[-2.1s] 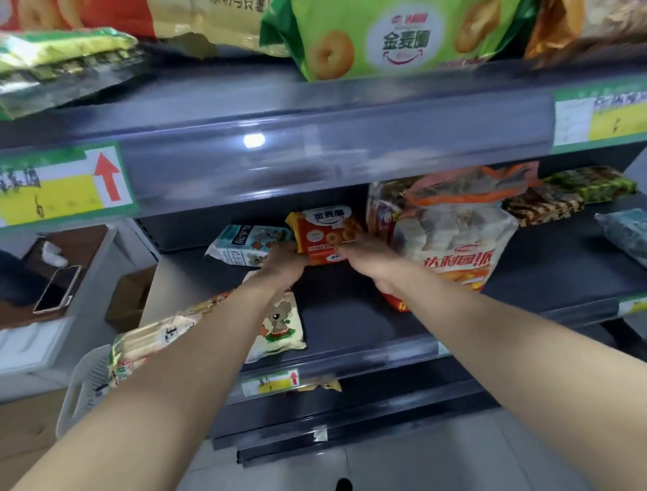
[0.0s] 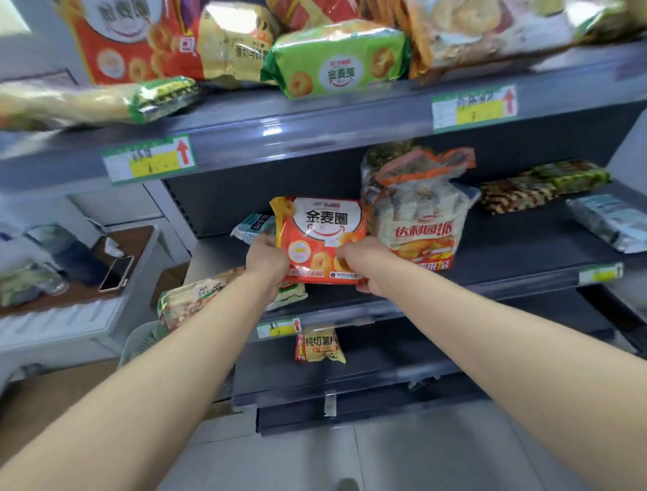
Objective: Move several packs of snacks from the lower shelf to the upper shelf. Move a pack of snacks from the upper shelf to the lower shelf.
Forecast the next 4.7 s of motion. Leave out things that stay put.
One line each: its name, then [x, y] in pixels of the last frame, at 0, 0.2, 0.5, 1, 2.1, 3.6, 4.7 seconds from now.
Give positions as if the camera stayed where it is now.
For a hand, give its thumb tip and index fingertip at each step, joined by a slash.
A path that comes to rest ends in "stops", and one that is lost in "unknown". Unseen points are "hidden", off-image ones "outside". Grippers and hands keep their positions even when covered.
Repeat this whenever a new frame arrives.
red ring-cookie pack: [320, 239] [321, 249] [305, 223] outside [138, 41] [122, 49] [122, 49]
right hand: [340, 255]/[342, 252] [355, 275]/[348, 268] [351, 268]/[364, 236] outside [137, 48]/outside [77, 20]/outside outside

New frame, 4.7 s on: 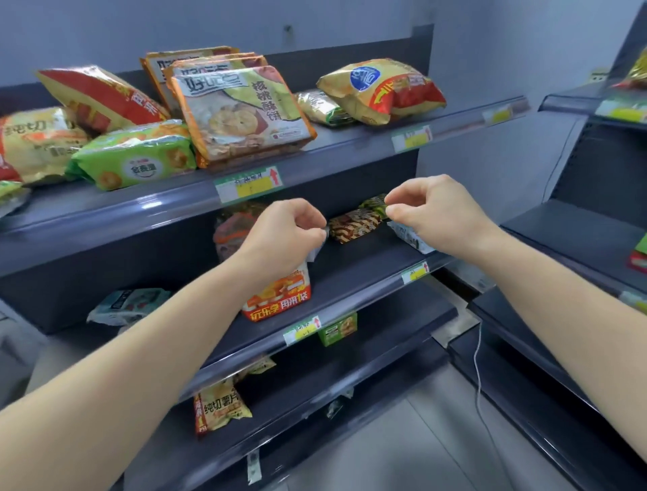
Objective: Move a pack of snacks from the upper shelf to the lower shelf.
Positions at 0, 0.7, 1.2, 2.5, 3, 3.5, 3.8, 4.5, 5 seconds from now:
large yellow and red chip bag: [382, 90] [382, 90] [382, 90] [382, 90] [382, 90] [382, 90] [382, 90] [395, 121] [380, 107]
left hand: [323, 226]/[328, 223] [318, 158]/[323, 151] [178, 129]/[182, 127] [259, 121]/[259, 117] [370, 156]/[374, 155] [436, 139]/[439, 138] [441, 64]/[441, 64] [375, 68]/[361, 74] [350, 59]/[343, 59]
right hand: [388, 204]/[381, 199] [336, 141]/[331, 134] [190, 114]/[187, 110] [275, 106]/[269, 104] [397, 117]/[388, 118] [457, 117]/[449, 118] [473, 56]/[464, 58] [385, 52]/[378, 49] [387, 35]/[380, 32]

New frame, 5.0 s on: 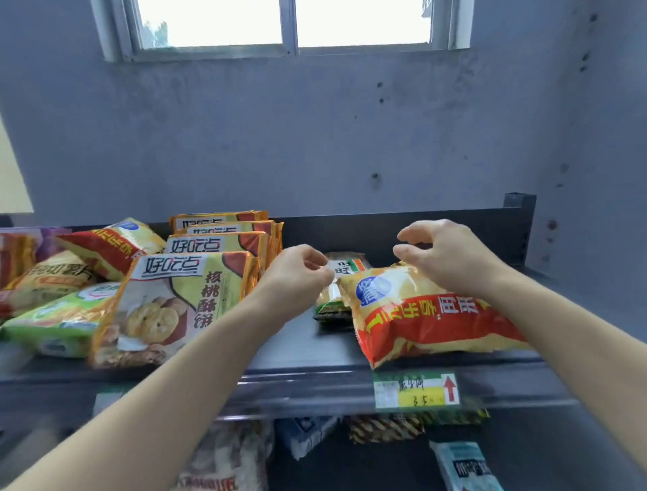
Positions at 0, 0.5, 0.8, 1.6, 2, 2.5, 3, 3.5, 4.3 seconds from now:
green ring-cookie pack: [63, 321] [63, 321] [63, 321] [75, 327] [63, 308] outside outside outside outside
left hand: [331, 266]/[330, 260] [300, 406]/[305, 393] [182, 487]/[196, 474] [20, 322]/[21, 328] [5, 322]/[1, 308] outside outside outside outside
right hand: [393, 243]/[396, 231] [332, 388]/[317, 351] [247, 474]/[239, 439] [36, 341]/[61, 335] [54, 327]/[34, 341] outside outside outside outside

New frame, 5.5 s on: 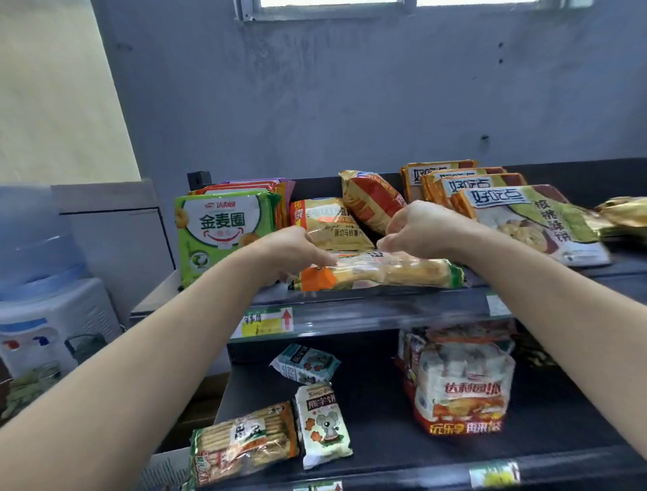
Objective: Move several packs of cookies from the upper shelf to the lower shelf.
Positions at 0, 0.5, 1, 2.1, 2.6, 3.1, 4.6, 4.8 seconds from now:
Want Want rice cracker pack: [376, 271] [374, 262] [481, 324] outside [581, 417] outside outside outside
left hand: [342, 258]/[322, 255] [350, 255]/[310, 239] [423, 296]/[380, 272] outside/[577, 372] [516, 404]/[485, 378] [596, 405]/[557, 378] outside outside
right hand: [377, 240]/[383, 240] [392, 247]/[417, 232] [489, 284]/[504, 247] outside [614, 397]/[603, 346] outside outside outside

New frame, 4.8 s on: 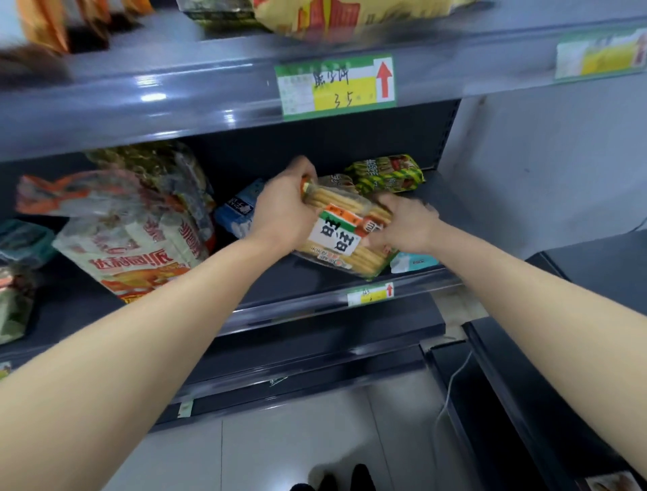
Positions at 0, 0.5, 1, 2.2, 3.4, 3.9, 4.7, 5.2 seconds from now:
Want Want rice cracker pack: [342, 229] [345, 177] [332, 166] [326, 171] [348, 158] [348, 156] [366, 146] [366, 146]
left hand: [309, 202]/[313, 183] [338, 204]/[327, 199] [325, 193]/[319, 183] [314, 188]/[315, 180] [332, 164]/[327, 171] [324, 171]/[330, 177] [382, 185]/[392, 193] outside
right hand: [364, 243]/[368, 202] [354, 194]/[355, 183] [351, 192]/[343, 185] [339, 196]/[335, 189] [371, 173]/[365, 166] [360, 174]/[366, 167] [383, 181]/[365, 171] outside

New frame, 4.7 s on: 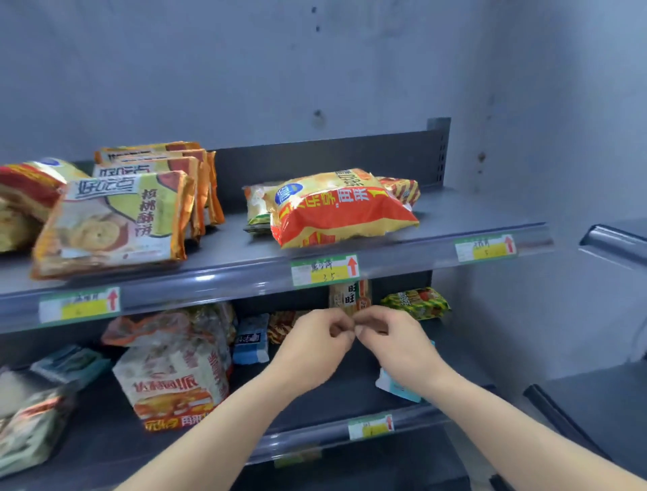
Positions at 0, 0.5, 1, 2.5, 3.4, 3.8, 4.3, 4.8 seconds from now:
Want Want rice cracker pack: [259, 207] [259, 207] [267, 190] [268, 162] [359, 357] [349, 313] [350, 301] [354, 307]
left hand: [354, 329]/[360, 335] [339, 209]/[351, 211] [257, 179]/[254, 190] [259, 224]/[219, 196] [336, 383]/[335, 381] [329, 323]/[326, 320] [336, 311]/[337, 311] [339, 319]/[338, 316]
right hand: [356, 325]/[345, 318] [390, 195]/[379, 197] [293, 140]/[295, 147] [311, 203]/[312, 185] [380, 378]/[379, 367] [364, 323]/[361, 312] [371, 314]/[369, 300] [372, 324]/[369, 309]

